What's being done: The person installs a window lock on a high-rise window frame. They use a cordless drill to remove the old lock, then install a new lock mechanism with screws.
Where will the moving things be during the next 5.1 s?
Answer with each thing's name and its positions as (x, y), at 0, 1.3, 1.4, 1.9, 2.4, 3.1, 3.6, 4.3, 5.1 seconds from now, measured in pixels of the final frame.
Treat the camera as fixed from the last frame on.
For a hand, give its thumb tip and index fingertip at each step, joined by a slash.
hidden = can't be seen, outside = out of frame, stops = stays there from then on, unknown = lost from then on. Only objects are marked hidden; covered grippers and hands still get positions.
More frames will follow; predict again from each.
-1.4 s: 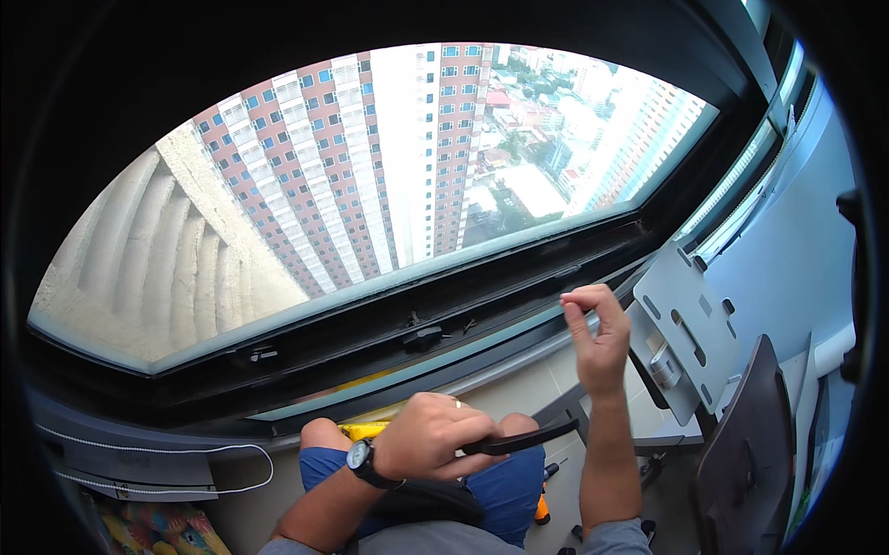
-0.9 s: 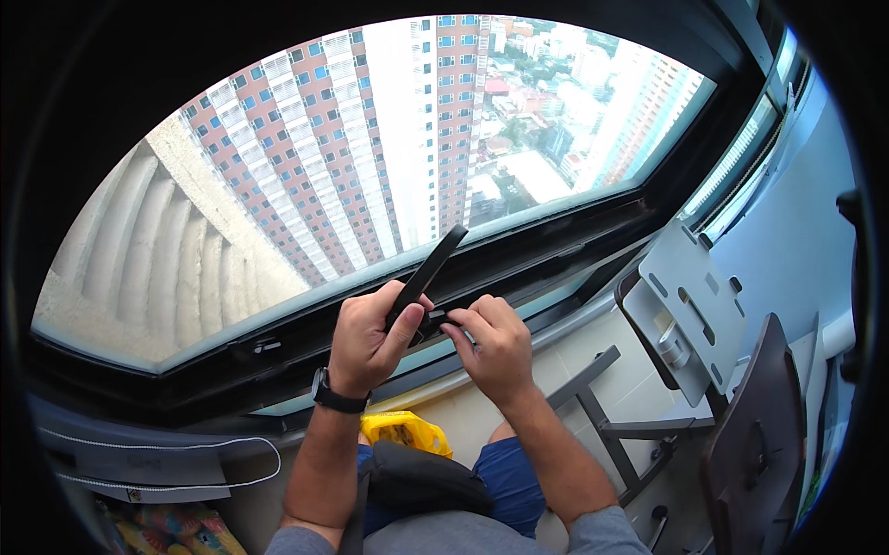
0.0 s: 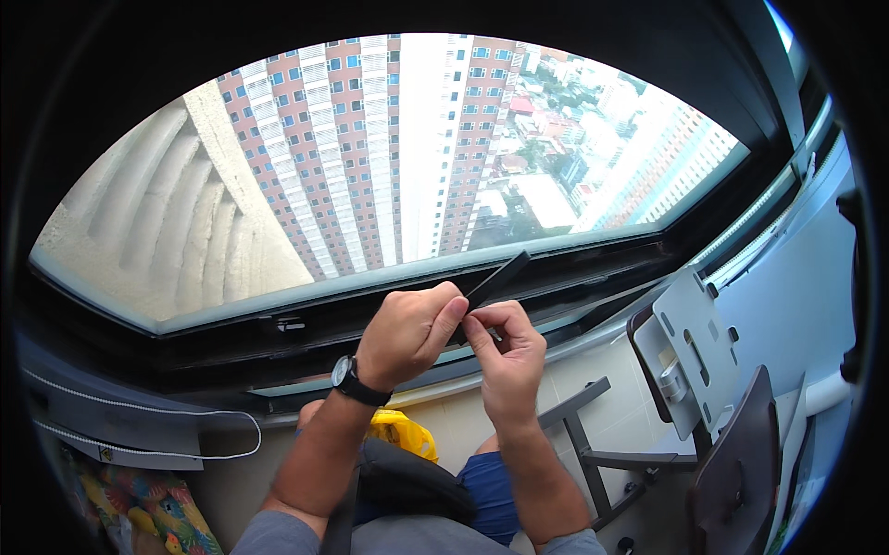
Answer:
black window lock handle: (486, 286) (602, 271) (603, 273) (602, 273) (604, 267) (606, 259) stops
orange cordless drill: (543, 500) (543, 500) (543, 500) (543, 500) (543, 500) (543, 500) hidden hidden (518, 488)
left hand: (465, 300)/(448, 317) (572, 273)/(575, 272) (573, 274)/(575, 272) (576, 287)/(565, 280) (579, 293)/(566, 284) (575, 310)/(587, 265) (575, 300)/(587, 273) stops
right hand: (465, 322)/(469, 318) (599, 264)/(602, 256) (598, 267)/(601, 259) (595, 268)/(596, 263) (593, 265)/(595, 261) (591, 262)/(592, 258) (590, 260)/(589, 258) (607, 305)/(613, 288) (500, 503)/(529, 493)

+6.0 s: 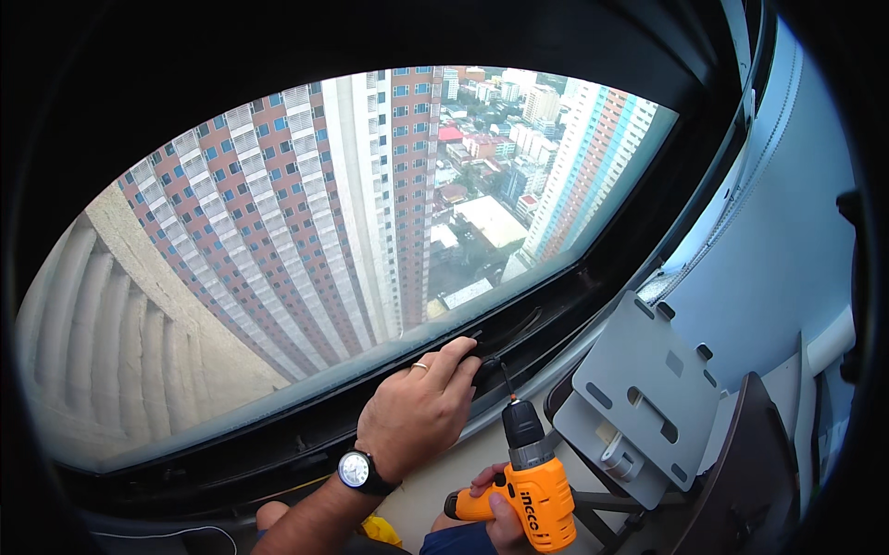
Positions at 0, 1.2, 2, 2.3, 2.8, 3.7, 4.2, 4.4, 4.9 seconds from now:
orange cordless drill: (532, 493) (536, 449) (538, 441) (540, 446) (548, 494) (522, 514) (519, 510) (518, 508) (532, 503)
left hand: (468, 390)/(473, 362) (464, 393)/(472, 362) (465, 392)/(471, 364) (471, 396)/(471, 368) (549, 430)/(536, 335) (549, 451)/(535, 345) unknown
right hand: (489, 494)/(495, 468) (503, 475)/(492, 438) (510, 472)/(501, 445) (507, 472)/(498, 444) (514, 455)/(508, 426) (519, 448)/(508, 431) (522, 446)/(509, 432) (524, 447)/(507, 434) (520, 448)/(507, 424)

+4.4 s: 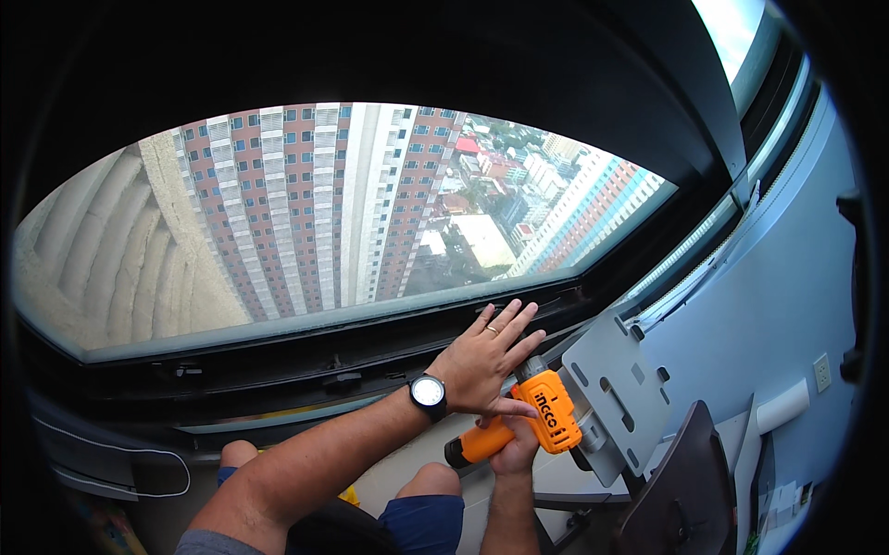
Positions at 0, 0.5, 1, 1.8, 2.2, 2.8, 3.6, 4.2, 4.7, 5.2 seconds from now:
orange cordless drill: (539, 412) (537, 410) (522, 403) (529, 457) (535, 481) (486, 506) (497, 504) (524, 506) (534, 497) (529, 491)
small metal screw: hidden hidden hidden hidden hidden hidden (445, 387) (477, 391) (482, 384) (483, 368)
right hand: (510, 413)/(497, 401) (506, 414)/(498, 393) (493, 411)/(491, 393) (496, 461)/(499, 433) (499, 486)/(505, 457) (457, 510)/(461, 483) (463, 509)/(464, 491) (485, 516)/(489, 483) (497, 509)/(496, 482) (494, 501)/(493, 470)

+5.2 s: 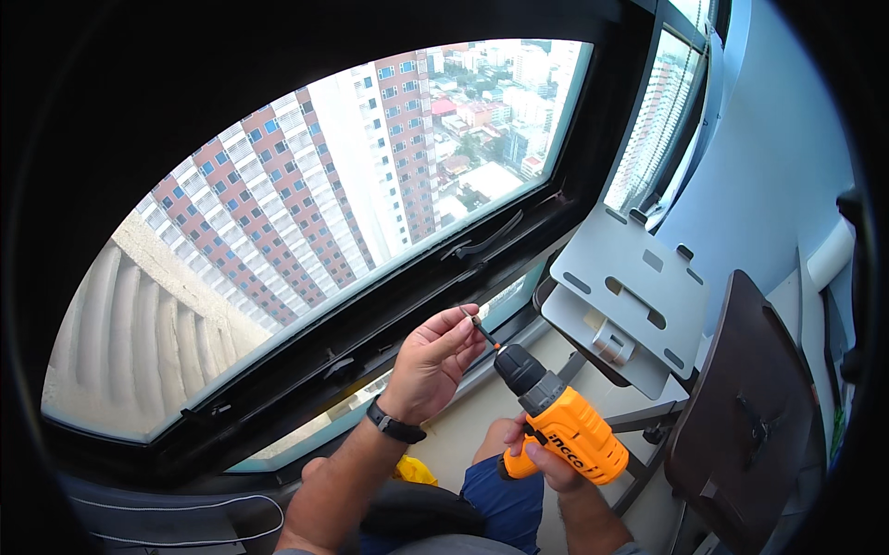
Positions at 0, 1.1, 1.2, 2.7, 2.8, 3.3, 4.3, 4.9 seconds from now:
black window lock handle: (489, 241) (489, 241) (489, 241) (476, 251) stops
orange cordless drill: (565, 427) (538, 366) (537, 361) (544, 359) (542, 355) (543, 353) (556, 339) (562, 348)
small metal screw: (467, 314) (456, 269) (454, 264) hidden hidden hidden hidden hidden
black-framed window sash: (326, 205) (326, 205) (326, 205) (292, 246) (288, 242) stops
left hand: (461, 321)/(471, 304) (456, 270)/(478, 267) (456, 268)/(479, 266) (518, 241)/(513, 239) (518, 238)/(514, 236) (521, 239)/(515, 237) (516, 241)/(514, 240) (533, 241)/(521, 243)
right hand: (529, 447)/(520, 414) (508, 383)/(503, 364) (507, 381)/(503, 362) (508, 374)/(506, 350) (507, 370)/(504, 346) (506, 368)/(503, 345) (527, 360)/(516, 331) (524, 351)/(533, 323)

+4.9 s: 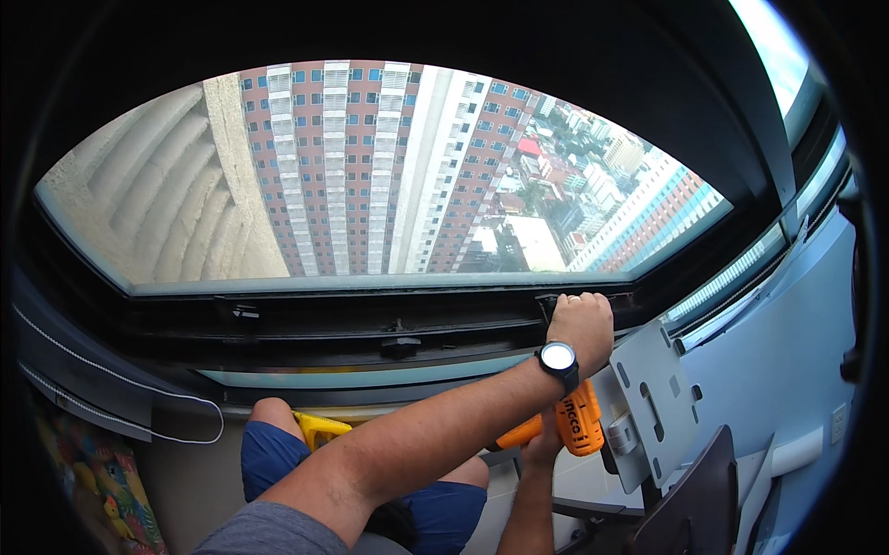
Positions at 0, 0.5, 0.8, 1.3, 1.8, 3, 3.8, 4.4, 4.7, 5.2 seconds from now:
black window lock handle: (554, 301) (552, 301) (551, 300) (551, 301) (552, 302) (553, 302) (554, 302) (552, 300) (551, 300) (576, 304)
orange cordless drill: (574, 419) (583, 409) (580, 411) (562, 420) (545, 428) (554, 424) (559, 420) (562, 418) (564, 416) (565, 407)
black-framed window sash: (386, 186) (383, 186) (382, 185) (381, 185) (382, 185) (383, 180) (376, 181) (376, 181) (377, 181) (354, 188)
left hand: (602, 322)/(590, 317) (593, 319)/(591, 316) (593, 319)/(589, 317) (592, 316)/(590, 318) (592, 317)/(589, 316) (590, 319)/(590, 320) (594, 320)/(593, 321) (592, 317)/(590, 318) (592, 316)/(589, 310) (530, 372)/(541, 321)
right hand: (544, 406)/(559, 386) (550, 409)/(546, 394) (545, 410)/(542, 394) (523, 413)/(532, 397) (505, 417)/(526, 392) (520, 412)/(532, 398) unknown

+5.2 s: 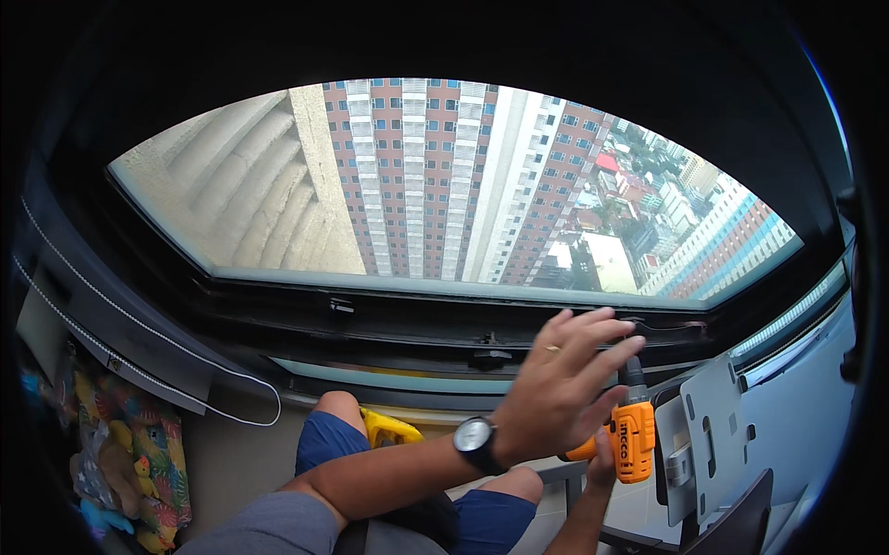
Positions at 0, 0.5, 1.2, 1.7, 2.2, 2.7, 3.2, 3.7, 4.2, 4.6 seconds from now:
orange cordless drill: (629, 433) (619, 432) (615, 440) (618, 437) (614, 437) (610, 437) (606, 436) (608, 428) stops
black-framed window sash: (458, 198) (540, 211) (548, 218) (554, 214) (561, 208) (564, 210) (565, 207) (569, 198) stops
left hand: (609, 394)/(627, 346) (300, 294)/(320, 312) (291, 302)/(309, 322) (291, 301)/(309, 318) (287, 298)/(304, 315) (280, 296)/(300, 315) (283, 293)/(301, 313) (290, 287)/(307, 308) stops
right hand: (599, 431)/(611, 410) (591, 430)/(600, 410) (586, 438)/(595, 423) (588, 433)/(597, 415) (584, 431)/(594, 412) (579, 430)/(589, 415) (577, 430)/(586, 412) (580, 425)/(589, 409) stops

